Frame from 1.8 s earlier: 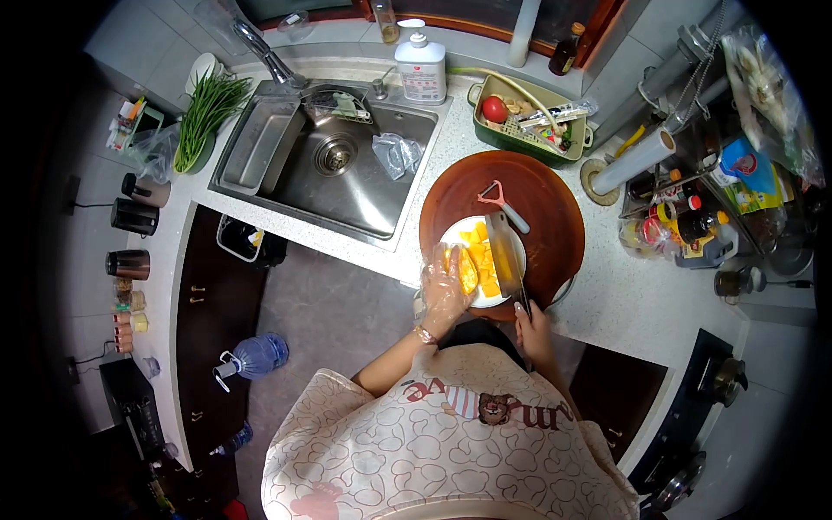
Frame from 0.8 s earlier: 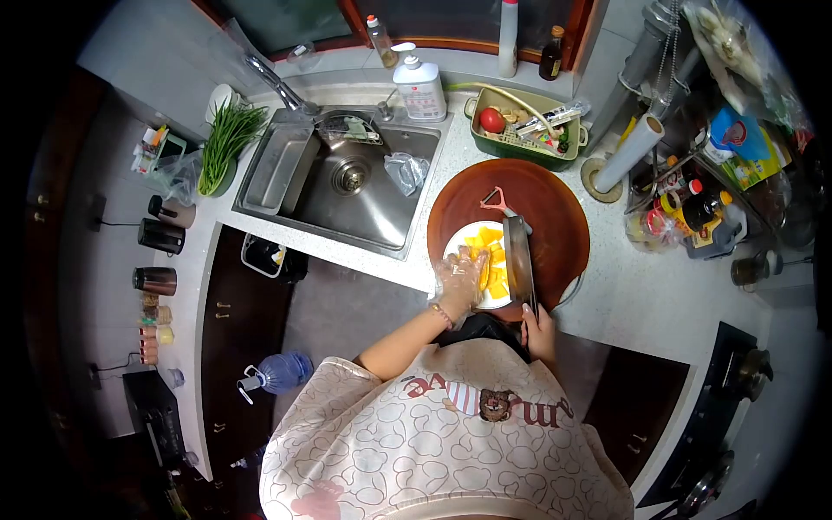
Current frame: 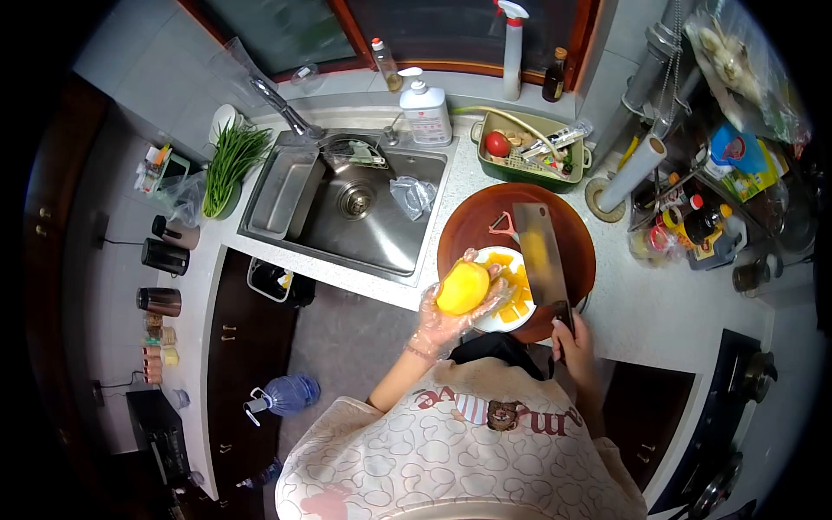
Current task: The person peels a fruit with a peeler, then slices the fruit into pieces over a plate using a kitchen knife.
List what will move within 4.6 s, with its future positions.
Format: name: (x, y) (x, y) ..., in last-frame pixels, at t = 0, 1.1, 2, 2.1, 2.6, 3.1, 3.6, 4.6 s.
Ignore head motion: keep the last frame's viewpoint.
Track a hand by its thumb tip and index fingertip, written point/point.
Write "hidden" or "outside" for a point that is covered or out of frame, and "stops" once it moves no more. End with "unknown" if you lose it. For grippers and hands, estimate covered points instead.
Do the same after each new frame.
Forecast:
steel cleaver with dark handle: (545, 266) (459, 316) (473, 312) (475, 311) (472, 310) (487, 278) (457, 324) (474, 321)
peeled yellow mango: (463, 289) (459, 320) (463, 324) (465, 324) (461, 323) (457, 308) (457, 309) hidden
left hand: (444, 287)/(474, 257) (422, 330)/(462, 307) (422, 325)/(464, 304) (422, 324)/(464, 304) (419, 319)/(460, 301) (417, 296)/(462, 278) (417, 295)/(466, 274) unknown
right hand: (556, 323)/(553, 323) (522, 367)/(534, 336) (526, 364)/(539, 343) (526, 362)/(540, 344) (521, 359)/(532, 339) (538, 345)/(549, 333) (518, 378)/(533, 352) (521, 376)/(542, 362)

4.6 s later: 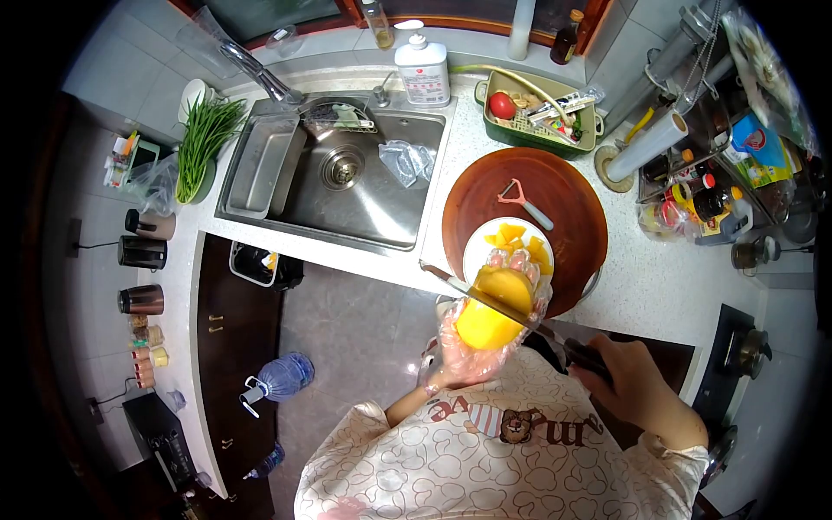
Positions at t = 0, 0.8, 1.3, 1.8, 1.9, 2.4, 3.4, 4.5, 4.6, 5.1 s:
steel cleaver with dark handle: (514, 316) (519, 287) (506, 322) (514, 319) (514, 318) (513, 316) (508, 326) (507, 332) (508, 329) (508, 324)
right hand: (569, 378)/(589, 360) (577, 351)/(591, 332) (570, 384)/(594, 348) (574, 384)/(597, 350) (574, 383)/(596, 350) (569, 374)/(592, 355) (576, 391)/(597, 365) (565, 395)/(589, 370) (565, 391)/(589, 366) (565, 385)/(586, 359)

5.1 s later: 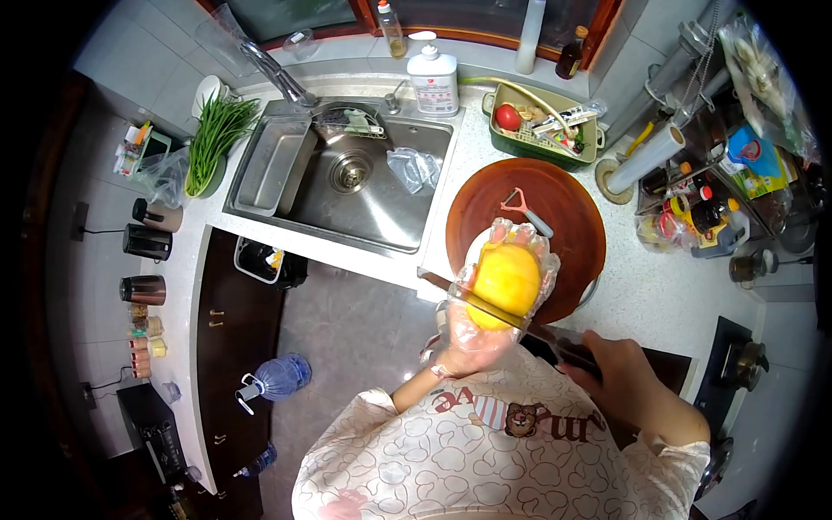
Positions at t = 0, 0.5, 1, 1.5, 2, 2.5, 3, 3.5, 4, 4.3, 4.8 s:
steel cleaver with dark handle: (507, 317) (497, 328) (487, 327) (490, 319) (494, 319) (504, 274) (481, 200) (466, 209) stops
peeled yellow mango: (504, 286) (484, 280) (485, 284) (487, 280) (491, 281) (473, 251) (443, 198) (431, 206) (426, 207) (425, 205) (431, 202)
left hand: (470, 266)/(502, 230) (451, 263)/(481, 227) (448, 265)/(482, 228) (447, 262)/(480, 230) (446, 263)/(485, 235) (429, 239)/(459, 195) (405, 197)/(403, 149) (392, 204)/(385, 159) (386, 210)/(380, 158) (385, 209)/(380, 159) (395, 205)/(393, 152)
right hand: (561, 376)/(581, 352) (565, 394)/(589, 368) (550, 386)/(571, 357) (549, 375)/(566, 346) (548, 374)/(567, 347) (569, 376)/(576, 348) (503, 347)/(516, 329) (484, 352)/(499, 335) (478, 350)/(492, 329) (476, 344)/(492, 328) (481, 334)/(497, 321)

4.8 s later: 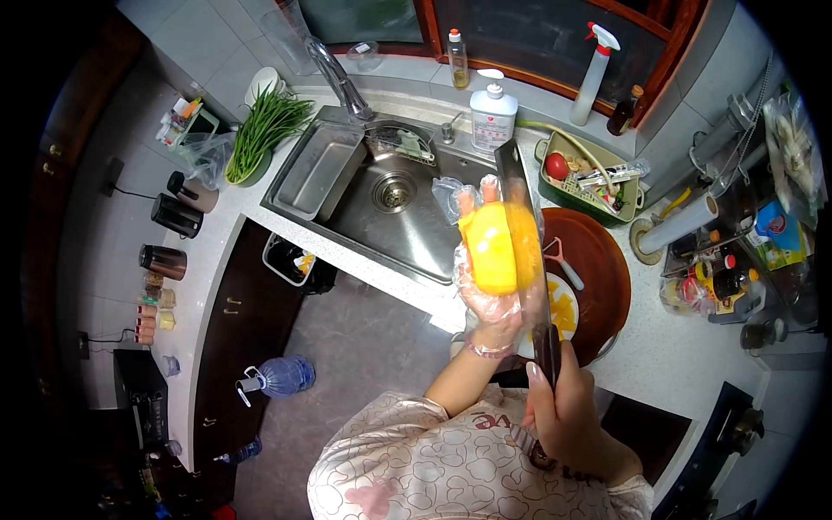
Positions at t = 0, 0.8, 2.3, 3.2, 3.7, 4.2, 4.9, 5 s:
steel cleaver with dark handle: (529, 260) (528, 257) (564, 273) (545, 283) (581, 244) (514, 320) (540, 328) (533, 335)
peeled yellow mango: (495, 248) (502, 244) (514, 261) (501, 266) (490, 267) (498, 265) (519, 305) (524, 306)
left hand: (463, 245)/(465, 192) (477, 238)/(472, 190) (469, 243)/(497, 213) (464, 245)/(493, 223) (461, 238)/(499, 239) (462, 248)/(522, 253) (502, 273)/(537, 284) (507, 275)/(543, 285)
right hand: (522, 377)/(537, 367) (536, 351)/(545, 351) (609, 319)/(595, 352) (585, 346)/(572, 371) (584, 385)/(585, 371) (548, 413)/(592, 390) (557, 403)/(570, 394) (552, 404)/(570, 393)

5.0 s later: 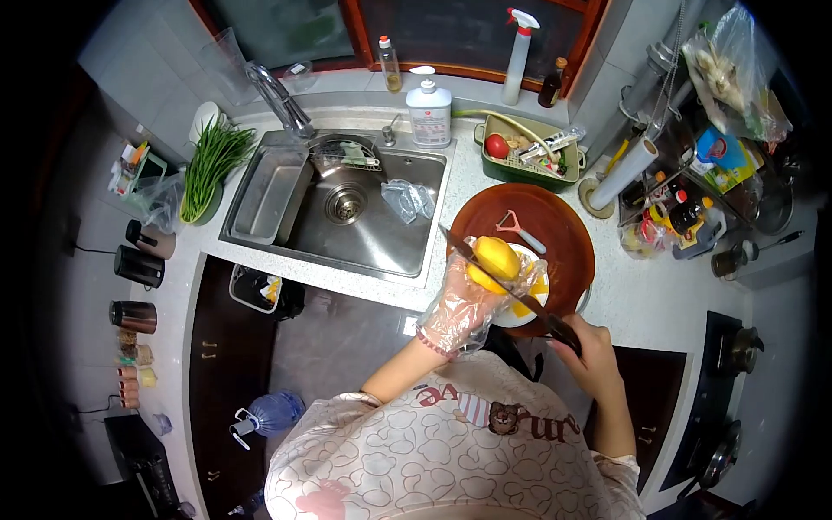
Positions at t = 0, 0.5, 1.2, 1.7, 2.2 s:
steel cleaver with dark handle: (510, 286) (501, 321) stops
right hand: (547, 345)/(561, 331) (557, 363)/(581, 346) unknown

